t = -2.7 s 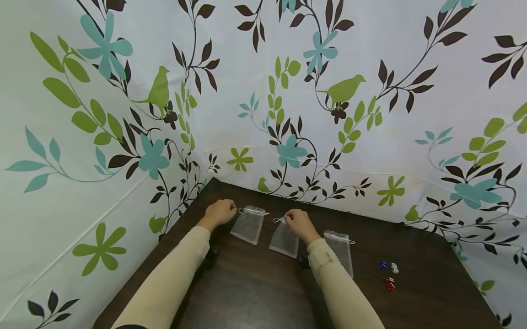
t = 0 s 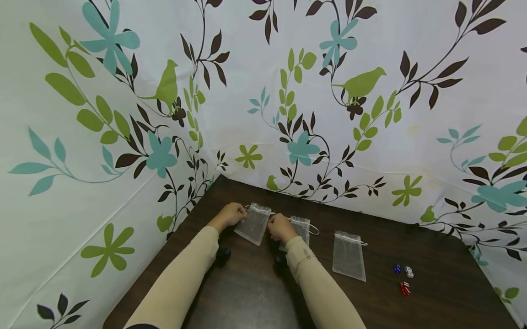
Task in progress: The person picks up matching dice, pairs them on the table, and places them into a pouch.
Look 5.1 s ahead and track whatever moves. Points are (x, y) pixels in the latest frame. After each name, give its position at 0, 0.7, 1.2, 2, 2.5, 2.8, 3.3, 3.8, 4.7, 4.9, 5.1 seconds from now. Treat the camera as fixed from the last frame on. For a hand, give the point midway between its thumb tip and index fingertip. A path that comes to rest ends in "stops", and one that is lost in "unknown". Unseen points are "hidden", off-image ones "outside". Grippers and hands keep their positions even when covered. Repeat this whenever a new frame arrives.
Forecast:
sheer white drawstring pouch: (254, 224) (258, 220) (260, 219) (260, 215) (260, 215) (259, 213) (259, 213) (259, 211) (258, 217) stops
right hand: (267, 230) (266, 223) (265, 223) (266, 217) (266, 218) (265, 218) (264, 220) (266, 222) (267, 227) (267, 228) (264, 231)

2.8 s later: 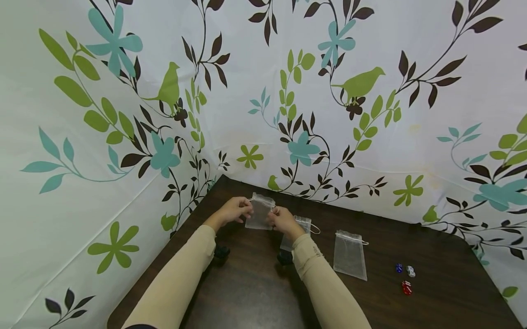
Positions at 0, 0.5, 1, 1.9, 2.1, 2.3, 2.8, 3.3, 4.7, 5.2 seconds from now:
left hand: (249, 211) (247, 211) (247, 212) (245, 218) (244, 219) (243, 221) (243, 221) (250, 211) (247, 221) (248, 218)
right hand: (266, 217) (265, 219) (267, 221) (268, 226) (268, 227) (265, 230) stops

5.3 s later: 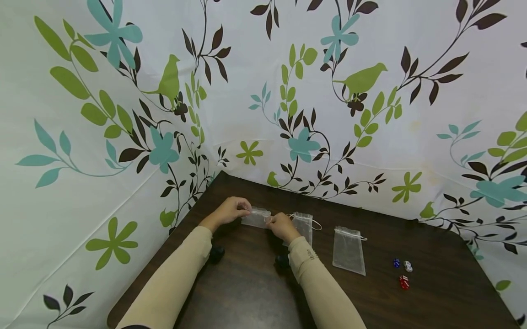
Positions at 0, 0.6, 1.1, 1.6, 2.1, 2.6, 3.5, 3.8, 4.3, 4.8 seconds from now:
right hand: (269, 229) (263, 230) (263, 228) (266, 226) (270, 224) (272, 224) (283, 223) (286, 223) (293, 223) (296, 224)

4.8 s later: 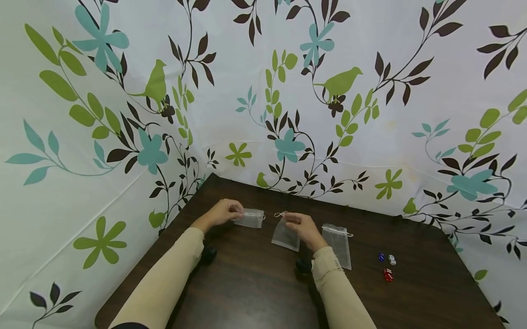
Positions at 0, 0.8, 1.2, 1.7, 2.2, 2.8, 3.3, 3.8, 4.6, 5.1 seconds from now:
right hand: (283, 222) (293, 222) (297, 224) (301, 226) (308, 228) (314, 230) (322, 231) (332, 234) (345, 238) (357, 241)

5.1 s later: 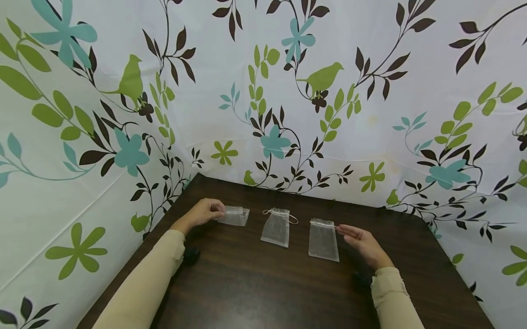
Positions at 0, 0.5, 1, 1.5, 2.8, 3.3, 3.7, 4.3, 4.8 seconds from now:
right hand: (343, 234) (355, 237) (367, 242) (373, 249) (372, 261) stops

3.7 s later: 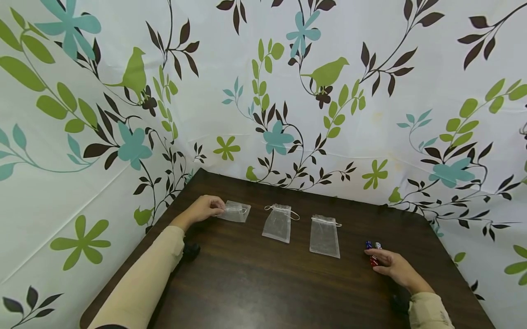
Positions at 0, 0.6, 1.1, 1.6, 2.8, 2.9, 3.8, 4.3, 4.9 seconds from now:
right hand: (370, 264) (371, 263) (371, 261) (373, 261) (374, 260) (374, 261) (374, 258) (373, 256) (371, 252)

